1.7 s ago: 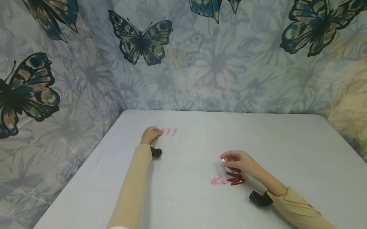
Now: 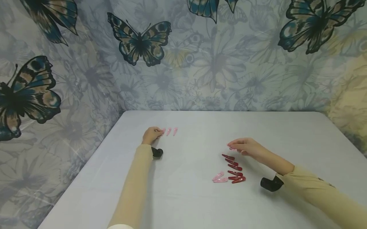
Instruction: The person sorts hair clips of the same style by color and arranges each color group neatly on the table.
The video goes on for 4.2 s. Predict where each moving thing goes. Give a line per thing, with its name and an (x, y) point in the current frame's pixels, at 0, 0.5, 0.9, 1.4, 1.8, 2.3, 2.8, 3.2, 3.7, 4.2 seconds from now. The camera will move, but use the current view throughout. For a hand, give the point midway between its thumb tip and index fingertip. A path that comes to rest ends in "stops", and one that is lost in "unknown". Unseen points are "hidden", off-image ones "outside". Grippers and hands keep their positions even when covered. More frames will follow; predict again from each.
pink snap hair clip: (231, 147) (227, 138) (218, 131) (206, 122) (201, 121) (193, 124) (192, 124) (189, 128) (187, 130) (183, 132)
right hand: (234, 146) (231, 138) (221, 130) (210, 121) (205, 120) (197, 122) (195, 122) (193, 126) (191, 128) (187, 131)

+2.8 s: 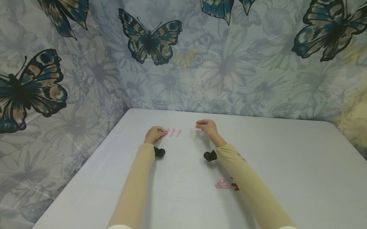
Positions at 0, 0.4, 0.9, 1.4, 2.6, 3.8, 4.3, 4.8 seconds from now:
pink snap hair clip: (197, 126) (194, 130) (192, 132) (188, 134) stops
right hand: (201, 124) (198, 128) (196, 130) (192, 133) (192, 131) (203, 120) (212, 142) (228, 155)

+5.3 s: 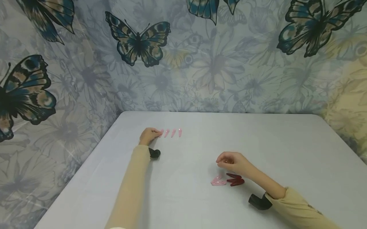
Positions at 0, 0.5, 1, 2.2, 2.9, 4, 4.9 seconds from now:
pink snap hair clip: (216, 180) (216, 180) (218, 179) (219, 157) (215, 138) (205, 127) (191, 131)
right hand: (224, 165) (224, 175) (224, 179) (222, 155) (218, 137) (208, 127) (196, 131)

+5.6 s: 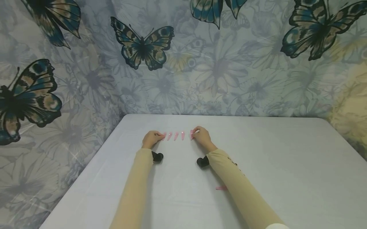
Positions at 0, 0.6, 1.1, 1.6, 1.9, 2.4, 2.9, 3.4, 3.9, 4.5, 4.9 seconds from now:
right hand: (198, 135) (197, 135) (197, 135) (197, 135) (196, 135) (196, 136) (195, 138) (204, 146) (230, 150) (238, 178) (233, 187)

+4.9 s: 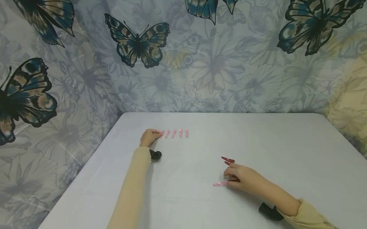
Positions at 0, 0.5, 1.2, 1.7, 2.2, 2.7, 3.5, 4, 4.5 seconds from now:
pink snap hair clip: (221, 184) (221, 185) (220, 185) (219, 185) (219, 184) (220, 189) (225, 184) (221, 167) (214, 155)
right hand: (230, 183) (229, 187) (230, 187) (230, 187) (229, 188) (228, 188) (227, 181) (225, 169) (217, 156)

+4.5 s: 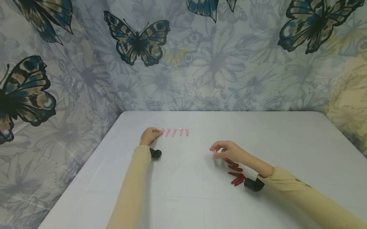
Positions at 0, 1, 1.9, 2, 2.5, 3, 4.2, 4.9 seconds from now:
pink snap hair clip: (215, 154) (202, 135) (196, 131) stops
right hand: (217, 154) (204, 136) (200, 129) stops

